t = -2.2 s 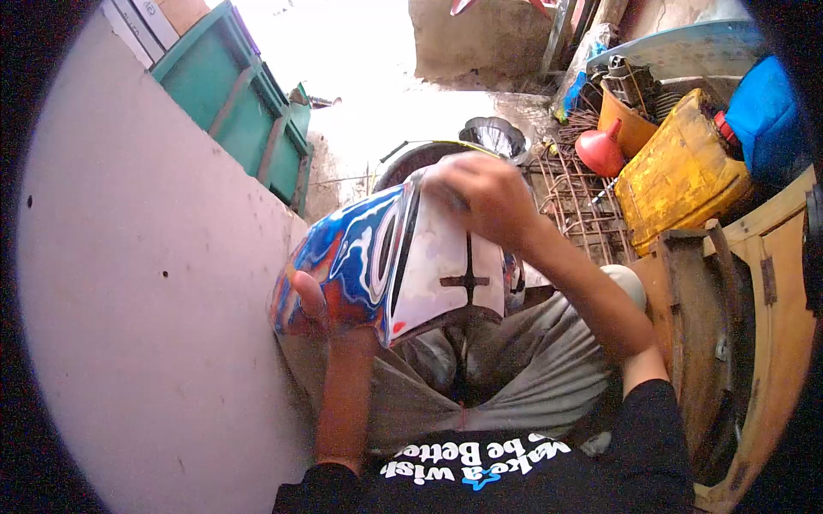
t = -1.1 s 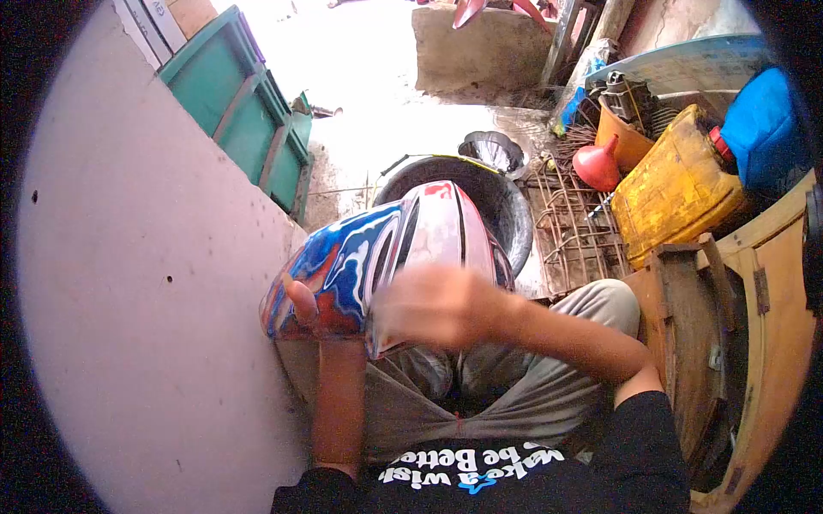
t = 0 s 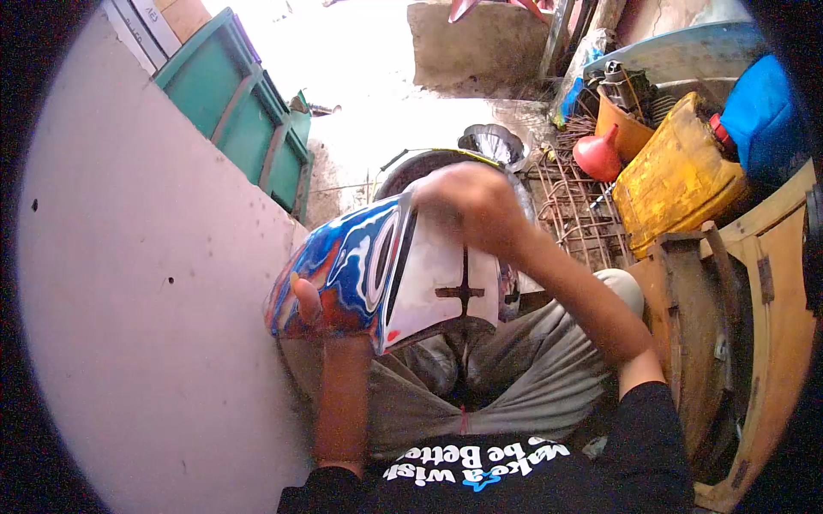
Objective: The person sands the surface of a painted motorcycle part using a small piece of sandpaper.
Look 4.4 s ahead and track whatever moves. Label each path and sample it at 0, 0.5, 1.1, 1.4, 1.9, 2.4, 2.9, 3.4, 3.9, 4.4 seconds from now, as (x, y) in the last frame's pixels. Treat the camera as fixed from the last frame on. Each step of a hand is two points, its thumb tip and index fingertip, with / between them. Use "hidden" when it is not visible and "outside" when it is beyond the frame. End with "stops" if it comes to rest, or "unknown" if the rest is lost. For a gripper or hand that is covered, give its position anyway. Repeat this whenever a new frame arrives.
blue, red and white painted motorcycle part: (391, 267) (379, 264) (367, 259) (370, 264) (372, 274) (373, 258) (374, 275) (370, 263) (382, 270) (389, 271)
small piece of sandpaper: hidden (463, 192) (443, 159) (429, 139) (417, 205) (367, 341) (417, 209) (375, 350) (422, 236) (412, 232)
left hand: (280, 291)/(348, 225) (267, 288)/(320, 229) (255, 302)/(319, 230) (265, 292)/(331, 226) (268, 285)/(330, 228) (272, 285)/(335, 223) (288, 282)/(343, 235) (294, 281)/(356, 229) (292, 290)/(355, 227) (296, 291)/(355, 226)
right hand: (428, 226)/(417, 221) (461, 192)/(465, 190) (450, 227)/(455, 224) (421, 153)/(421, 148) (415, 213)/(396, 198) (385, 332)/(367, 323) (415, 236)/(397, 222) (403, 328)/(377, 324) (416, 236)/(398, 230) (428, 231)/(413, 222)

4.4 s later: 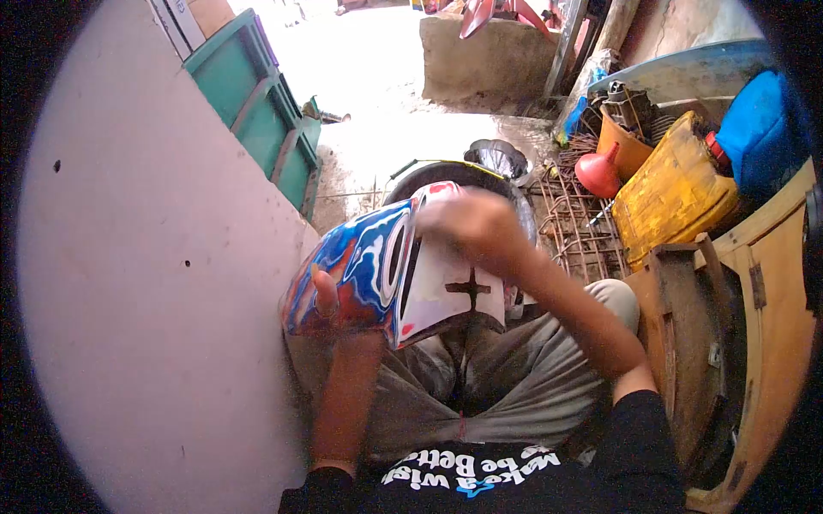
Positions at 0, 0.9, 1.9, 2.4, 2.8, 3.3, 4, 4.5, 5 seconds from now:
small piece of sandpaper: (422, 233) (404, 224) (398, 330) (458, 241) (408, 325) (463, 221) (459, 230) (455, 236) (389, 338)
left hand: (312, 278)/(369, 225) (319, 270)/(377, 223) (316, 267)/(370, 224) (324, 267)/(378, 229) (325, 273)/(385, 226) (337, 279)/(387, 231) (329, 277)/(385, 231) (331, 276)/(382, 229) (337, 277)/(398, 240)
right hand: (437, 234)/(423, 224) (402, 221)/(382, 208) (428, 302)/(411, 293) (429, 296)/(405, 287) (430, 307)/(415, 300) (455, 232)/(443, 221) (436, 266)/(417, 255) (444, 257)/(425, 247) (424, 327)/(402, 319)

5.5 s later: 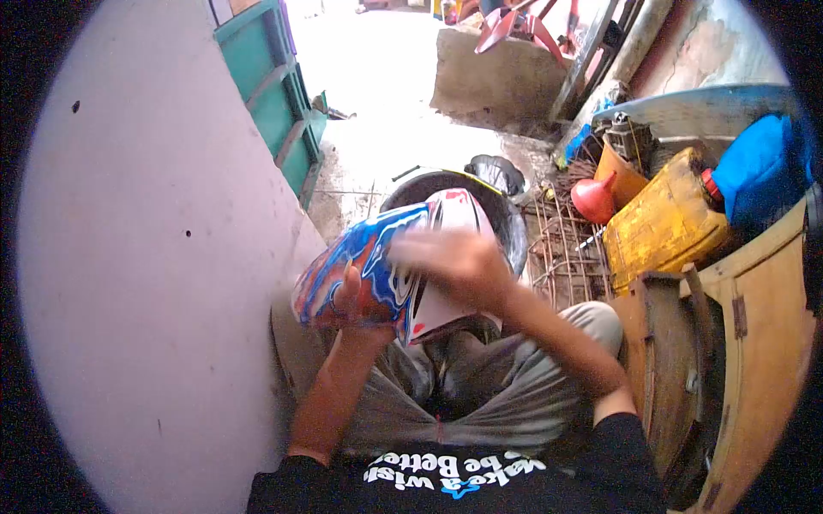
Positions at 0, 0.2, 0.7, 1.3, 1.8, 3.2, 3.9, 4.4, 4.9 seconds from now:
blue, red and white painted motorcycle part: (392, 272) (399, 273) (393, 270) (404, 272) (398, 259) (405, 261) (403, 258) (407, 267) (401, 266)
small piece of sandpaper: (418, 259) (432, 232) (432, 230) (432, 228) (406, 314) (454, 257) (409, 310) (468, 209) hidden
left hand: (342, 268)/(399, 235) (344, 268)/(394, 231) (321, 261)/(391, 228) (326, 275)/(403, 230) (333, 262)/(394, 228) (339, 266)/(390, 228) (351, 270)/(401, 234) (339, 272)/(400, 235) (329, 275)/(400, 236)
right hand: (411, 289)/(393, 278) (420, 255)/(403, 240) (412, 256)/(393, 242) (420, 248)/(402, 233) (428, 307)/(409, 292) (452, 259)/(441, 242) (441, 277)/(426, 272) (467, 219)/(450, 205) (439, 286)/(421, 272)

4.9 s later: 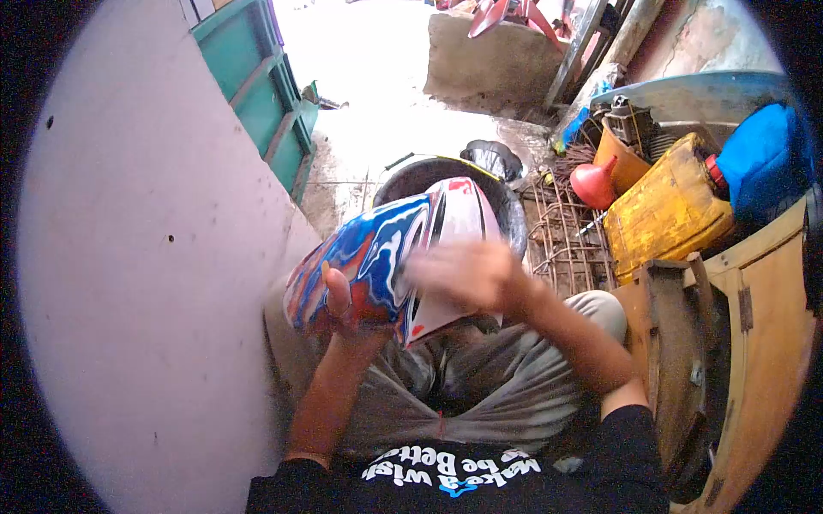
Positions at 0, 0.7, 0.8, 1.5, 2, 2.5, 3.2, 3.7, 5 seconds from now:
blue, red and white painted motorcycle part: (395, 261) (390, 262) (394, 262) (393, 258) (394, 266) (408, 243) (406, 237) (399, 259) (420, 254)
small piece of sandpaper: hidden hidden hidden hidden (443, 252) (403, 280) (377, 302) (435, 247) (398, 311)
left hand: (318, 274)/(393, 228) (312, 266)/(383, 227) (315, 264)/(384, 219) (352, 277)/(404, 237) (333, 272)/(401, 232) (344, 259)/(414, 221) (347, 265)/(412, 238) (329, 266)/(411, 226) (441, 341)/(441, 254)
right hand: (436, 280)/(416, 266) (432, 270)/(408, 255) (448, 237)/(427, 220) (427, 286)/(406, 275) (442, 250)/(427, 233) (428, 281)/(406, 264) (404, 299)/(384, 290) (433, 248)/(419, 232) (422, 308)/(403, 303)

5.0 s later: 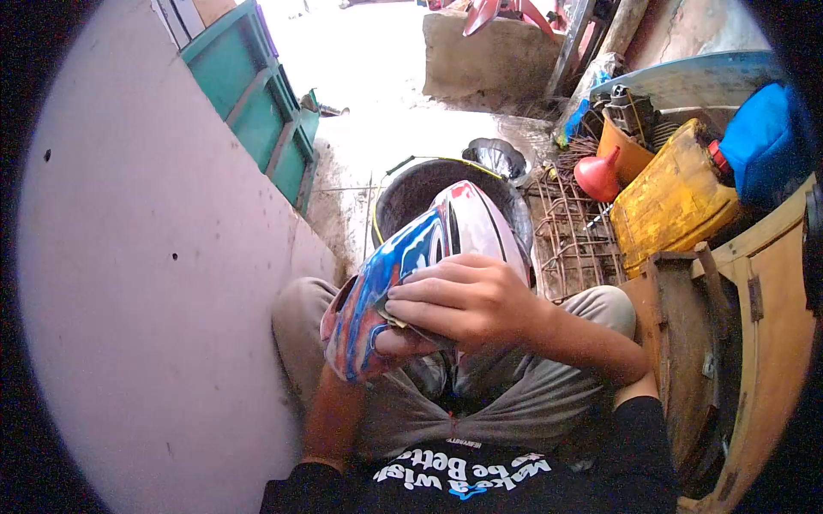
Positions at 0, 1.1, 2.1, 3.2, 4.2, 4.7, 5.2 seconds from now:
blue, red and white painted motorcycle part: (418, 261) (421, 281) (420, 261) (414, 278) (419, 253) (410, 269) (405, 263)
small piece of sandpaper: (399, 319) (451, 234) hidden hidden hidden hidden hidden
left hand: (442, 347)/(440, 259) (413, 338)/(425, 262) (395, 323)/(419, 255) (387, 308)/(422, 246) (366, 295)/(407, 239) (362, 290)/(402, 237) (325, 280)/(409, 230)
right hand: (423, 314)/(403, 310) (452, 238)/(440, 230) (416, 314)/(396, 304) (444, 253)/(422, 239) (414, 309)/(393, 294) (442, 258)/(423, 241) (438, 274)/(426, 268)

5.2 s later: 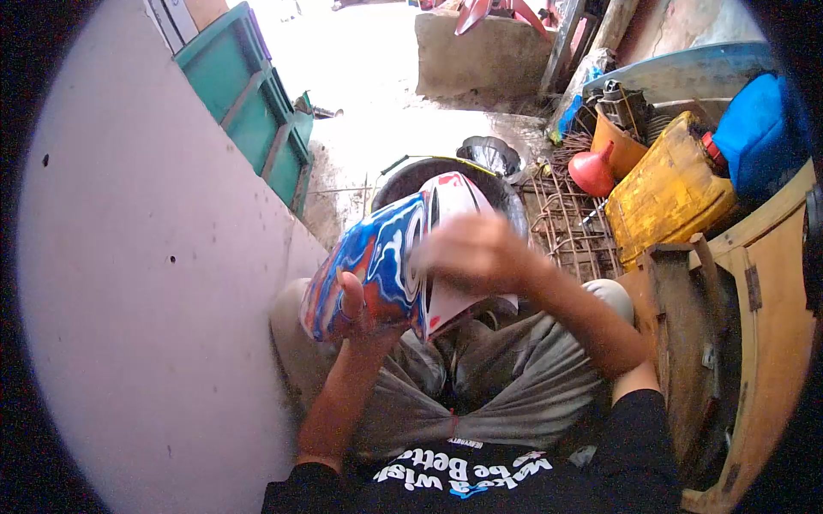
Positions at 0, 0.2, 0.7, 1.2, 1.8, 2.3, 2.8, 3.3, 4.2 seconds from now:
blue, red and white painted motorcycle part: (400, 261) (409, 252) (407, 266) (405, 254) (408, 258) (412, 275) (407, 278) (406, 257) (403, 257)
small piece of sandpaper: hidden (395, 318) (460, 228) (393, 326) (384, 325) (412, 279) (438, 236) (385, 327) (391, 320)
left hand: (322, 279)/(404, 228) (334, 285)/(398, 236) (332, 290)/(405, 237) (333, 269)/(400, 243) (345, 290)/(394, 243) (352, 288)/(413, 239) (342, 291)/(415, 242) (333, 284)/(400, 234) (320, 282)/(402, 221)
right hand: (433, 271)/(421, 265) (419, 319)/(402, 309) (449, 231)/(447, 222) (419, 316)/(405, 311) (409, 326)/(391, 323) (436, 254)/(418, 244) (434, 233)/(419, 220) (415, 311)/(403, 311) (416, 323)/(409, 319)

